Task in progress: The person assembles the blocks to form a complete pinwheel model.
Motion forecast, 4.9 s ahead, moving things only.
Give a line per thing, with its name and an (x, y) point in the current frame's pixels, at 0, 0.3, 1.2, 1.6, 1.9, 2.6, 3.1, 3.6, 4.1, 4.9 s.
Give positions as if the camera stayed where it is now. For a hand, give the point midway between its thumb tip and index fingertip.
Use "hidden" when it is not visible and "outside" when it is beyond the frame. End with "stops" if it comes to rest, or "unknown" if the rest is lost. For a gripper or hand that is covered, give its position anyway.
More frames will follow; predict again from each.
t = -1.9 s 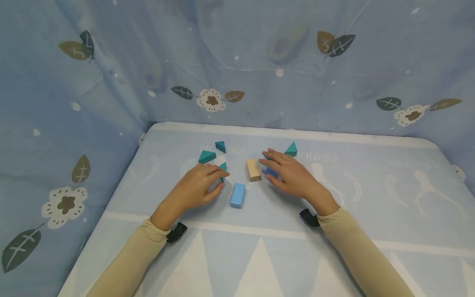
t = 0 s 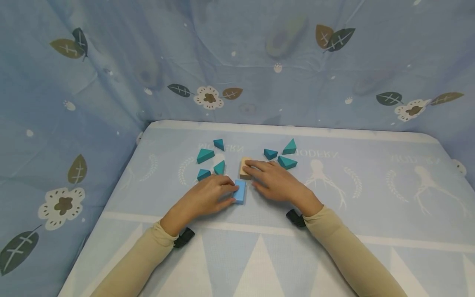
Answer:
small light blue triangular block: (270, 171) (270, 171) (270, 171) (270, 171) (270, 171) (263, 167) (257, 164) (257, 163) (251, 160) (244, 156)
right hand: (245, 177) (244, 178) (242, 181) (248, 173) (266, 164) (262, 174) (258, 169) (260, 169) (253, 166) (245, 164)

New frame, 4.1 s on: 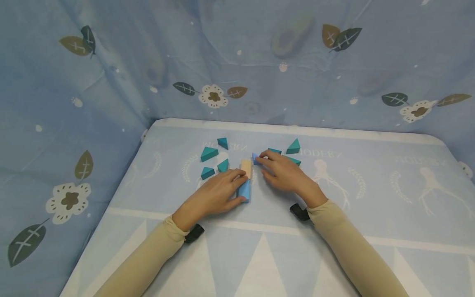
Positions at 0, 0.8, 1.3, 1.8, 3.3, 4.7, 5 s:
small light blue triangular block: (255, 158) (248, 155) stops
right hand: (256, 165) (248, 163) (246, 164) (245, 164) (245, 165) (283, 154) (284, 162)

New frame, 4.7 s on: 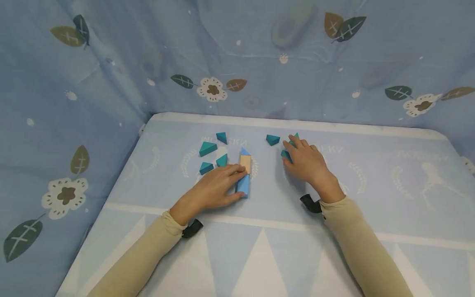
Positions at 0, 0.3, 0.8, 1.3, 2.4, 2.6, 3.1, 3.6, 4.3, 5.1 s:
large teal triangular block: (286, 155) (286, 154) (271, 153) (258, 151) (254, 150) (253, 150) stops
right hand: (283, 149) (284, 157) (271, 157) (259, 156) (257, 158) (256, 158) (254, 159) stops

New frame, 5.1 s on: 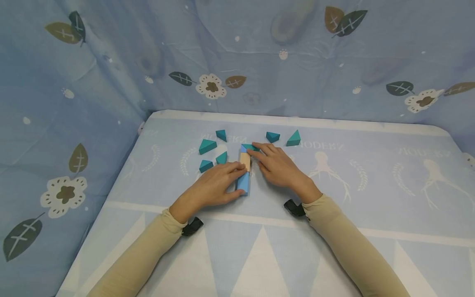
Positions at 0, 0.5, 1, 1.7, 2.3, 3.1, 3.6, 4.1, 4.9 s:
small dark teal triangular block: (272, 137) (272, 137) (270, 137) (261, 137) (254, 141) (251, 140) stops
right hand: (251, 157) (254, 153) (268, 137) (260, 142) (253, 145) (251, 146) (249, 146) unknown

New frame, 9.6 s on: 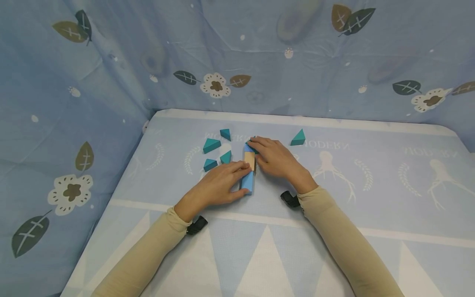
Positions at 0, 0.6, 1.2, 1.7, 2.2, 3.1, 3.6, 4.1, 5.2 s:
large teal triangular block: (299, 138) (299, 138) (299, 138) (299, 138) (299, 138) (297, 135) (296, 135) (295, 134) (285, 133)
right hand: (250, 149) (250, 148) (281, 142) (296, 146) (294, 148) (291, 144) (290, 145) (290, 144) (281, 144)

